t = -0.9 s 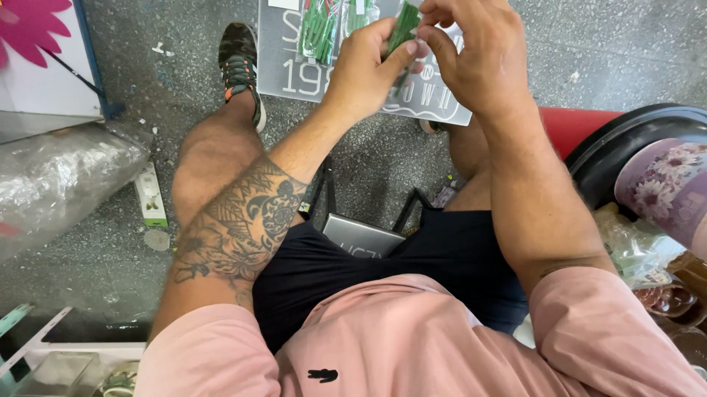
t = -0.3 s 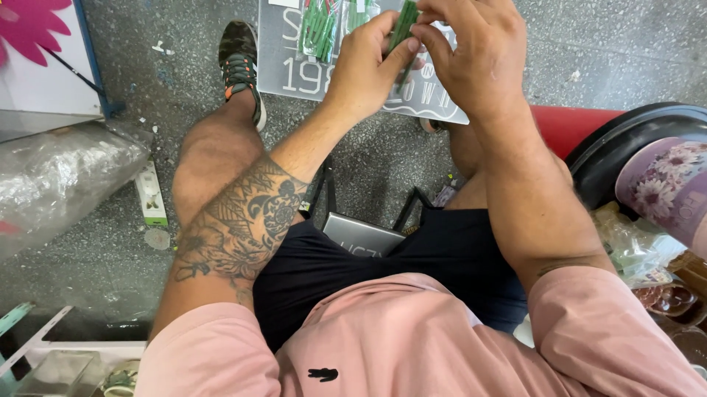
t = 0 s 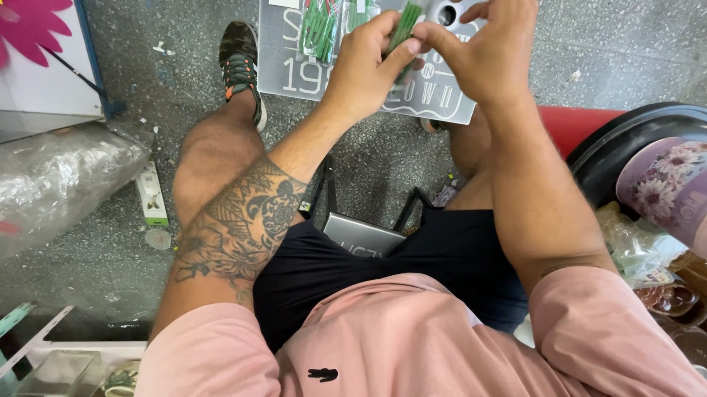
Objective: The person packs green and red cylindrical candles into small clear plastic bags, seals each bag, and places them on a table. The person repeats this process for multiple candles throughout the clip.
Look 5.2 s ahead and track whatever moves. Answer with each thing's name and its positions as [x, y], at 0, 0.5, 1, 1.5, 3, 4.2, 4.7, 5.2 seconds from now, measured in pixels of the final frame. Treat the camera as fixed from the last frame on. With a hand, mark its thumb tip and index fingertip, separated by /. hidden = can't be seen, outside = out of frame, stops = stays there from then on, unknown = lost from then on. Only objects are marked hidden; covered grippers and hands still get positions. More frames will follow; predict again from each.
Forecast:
narrow clear bag of green candles: [403, 32] [412, 33] [413, 34] [408, 32] [368, 29] hidden hidden hidden
left hand: [417, 44]/[421, 38] [422, 47]/[421, 37] [426, 47]/[425, 40] [421, 44]/[417, 40] [360, 36]/[350, 16] [385, 24]/[374, 6] [390, 21]/outside [426, 41]/outside
right hand: [417, 23]/[464, 10] [417, 25]/[432, 18] [422, 22]/[438, 13] [422, 19]/[440, 8] [424, 24]/[440, 2] outside outside [423, 16]/[436, 8]

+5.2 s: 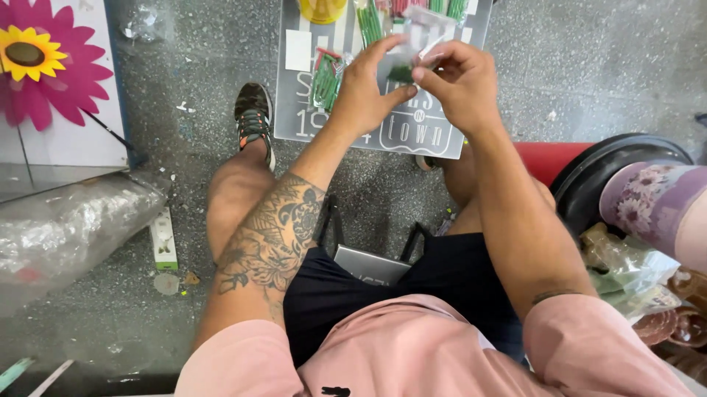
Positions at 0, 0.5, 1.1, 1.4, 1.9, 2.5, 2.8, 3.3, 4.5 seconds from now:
wide clear bag of green candles: [407, 57] [407, 85] [407, 75] [410, 69] [381, 68] [386, 68] [377, 63] [371, 66] [375, 55]
white roll of sticker labels: hidden hidden hidden hidden [435, 68] [435, 68] [435, 68] [428, 64] [415, 80]
left hand: [416, 90]/[405, 45] [410, 104]/[412, 85] [399, 60]/[408, 68] [366, 52]/[400, 93] [359, 39]/[380, 34] [400, 75]/[393, 38] [391, 72]/[387, 37] [387, 75]/[381, 40] [392, 64]/[382, 23]
right hand: [412, 71]/[423, 65] [433, 68]/[433, 64] [420, 72]/[421, 70] [420, 77]/[422, 72] [393, 116]/[397, 113] [396, 103]/[399, 104] [454, 58]/[462, 51] [422, 84]/[428, 73] [419, 83]/[419, 71]

